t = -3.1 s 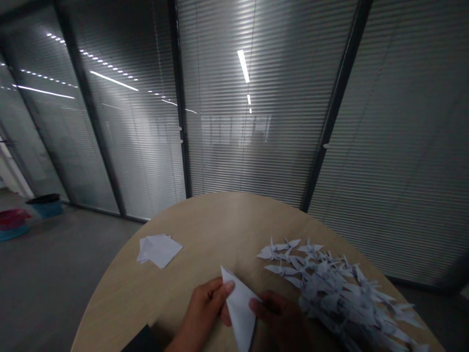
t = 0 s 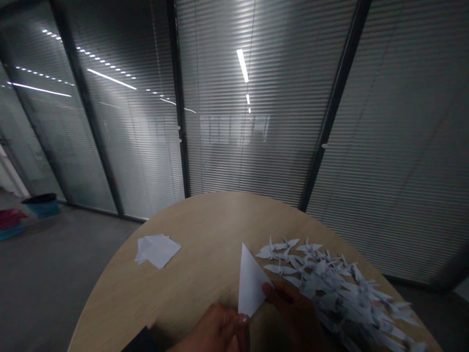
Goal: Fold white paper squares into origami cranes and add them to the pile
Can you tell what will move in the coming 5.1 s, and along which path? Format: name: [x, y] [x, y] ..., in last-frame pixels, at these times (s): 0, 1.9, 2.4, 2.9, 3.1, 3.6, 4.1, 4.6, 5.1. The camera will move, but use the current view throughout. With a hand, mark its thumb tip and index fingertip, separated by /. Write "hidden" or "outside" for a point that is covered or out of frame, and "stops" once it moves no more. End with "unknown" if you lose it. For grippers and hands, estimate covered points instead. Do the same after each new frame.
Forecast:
white paper square with printed text: [251, 282] [242, 285] [244, 294] [239, 290] [236, 294] [229, 300] [230, 293] [230, 289] [241, 294]
left hand: [248, 310]/outside [235, 303]/[238, 271] [245, 329]/[242, 271] [236, 292]/[237, 268] [234, 285]/[239, 279] [233, 291]/[233, 274] [232, 292]/[233, 276] [231, 288]/[234, 283] [237, 296]/[247, 285]
right hand: [265, 284]/[263, 293] [251, 292]/[249, 307] [246, 302]/[255, 317] [247, 294]/[258, 315] [246, 296]/[256, 313] [249, 300]/[252, 277] [247, 317]/[232, 305] [242, 319]/[235, 314] [251, 294]/[253, 306]

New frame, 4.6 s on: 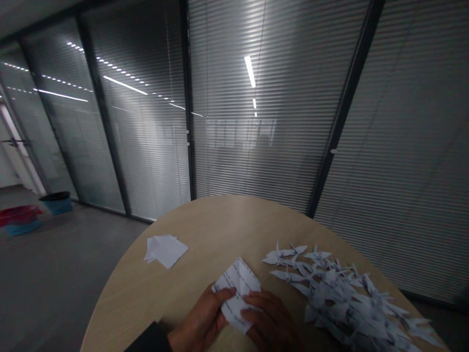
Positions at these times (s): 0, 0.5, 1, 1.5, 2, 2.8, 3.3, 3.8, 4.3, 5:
white paper square with printed text: [238, 292] [249, 298] [251, 303] [251, 306] [252, 310] [252, 308] [251, 307] [251, 307] [249, 307] [242, 311]
left hand: [239, 291]/[242, 286] [246, 298]/[255, 289] [258, 318]/[263, 307] unknown
right hand: [250, 324]/[243, 318] [259, 298]/[261, 311] [263, 295]/[268, 294] [259, 301]/[263, 309] [261, 298]/[260, 305] [263, 296]/[262, 304] [262, 296]/[262, 308] [262, 297]/[265, 308] [260, 298]/[262, 309] [252, 304]/[260, 315]

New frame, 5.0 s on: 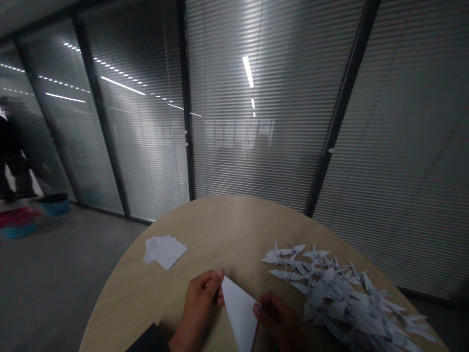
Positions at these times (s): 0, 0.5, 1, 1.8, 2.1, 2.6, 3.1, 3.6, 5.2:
white paper square with printed text: [240, 311] [227, 323] [225, 323] [240, 297] [242, 297] [249, 286] [249, 283] [249, 283] [253, 290]
left hand: [227, 269]/[225, 292] [224, 270]/[219, 289] [228, 274]/[228, 287] [235, 281]/[235, 299] [235, 283]/[238, 298] [240, 282]/[238, 296] [237, 280]/[232, 297] [240, 279]/[236, 294] [249, 298]/[247, 311]
right hand: [251, 304]/[259, 314] [239, 324]/[248, 331] [237, 329]/[251, 339] [249, 305]/[259, 323] [249, 303]/[260, 324] [257, 295]/[268, 314] [258, 295]/[266, 315] [261, 297]/[268, 319] [255, 299]/[253, 289]

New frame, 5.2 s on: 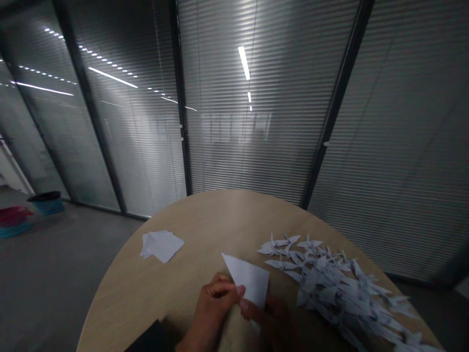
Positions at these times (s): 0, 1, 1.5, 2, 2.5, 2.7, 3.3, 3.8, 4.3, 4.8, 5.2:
white paper square with printed text: [249, 280] [250, 284] [250, 286] [252, 288] [232, 267] [198, 245] [245, 274] [242, 275] [244, 275] [245, 276] [240, 285]
left hand: [245, 287]/[243, 299] [206, 247]/[205, 253] [239, 285]/[235, 294] [242, 287]/[236, 300] [224, 264]/[218, 276] [202, 249]/[198, 261] [238, 282]/[232, 284] [235, 283]/[232, 294] [224, 268]/[224, 273] [218, 258]/[223, 262] [221, 262]/[226, 269]

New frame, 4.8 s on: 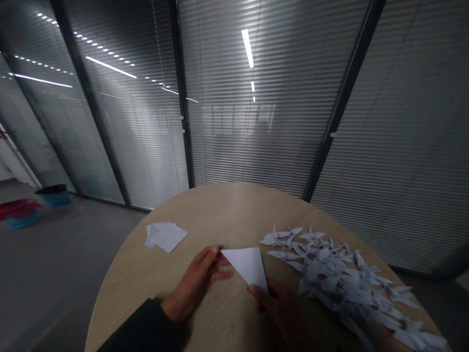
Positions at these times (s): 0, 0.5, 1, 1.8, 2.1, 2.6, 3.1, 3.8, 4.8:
white paper square with printed text: [248, 265] [243, 273] [244, 275] [245, 286] [242, 296] [237, 303] [239, 309] [243, 315] [246, 296]
left hand: [222, 248]/[226, 252] [224, 252]/[229, 258] [228, 257]/[231, 261] [230, 270]/[238, 263] [233, 273]/[239, 268] [234, 273]/[232, 261] [230, 285]/[239, 268] [240, 303]/[254, 310] [240, 312]/[252, 319]
right hand: [251, 285]/[258, 304] [244, 295]/[246, 300] [247, 294]/[248, 294] [266, 275]/[261, 276] [258, 276]/[256, 280] [253, 286]/[246, 282] [258, 294]/[248, 297] unknown

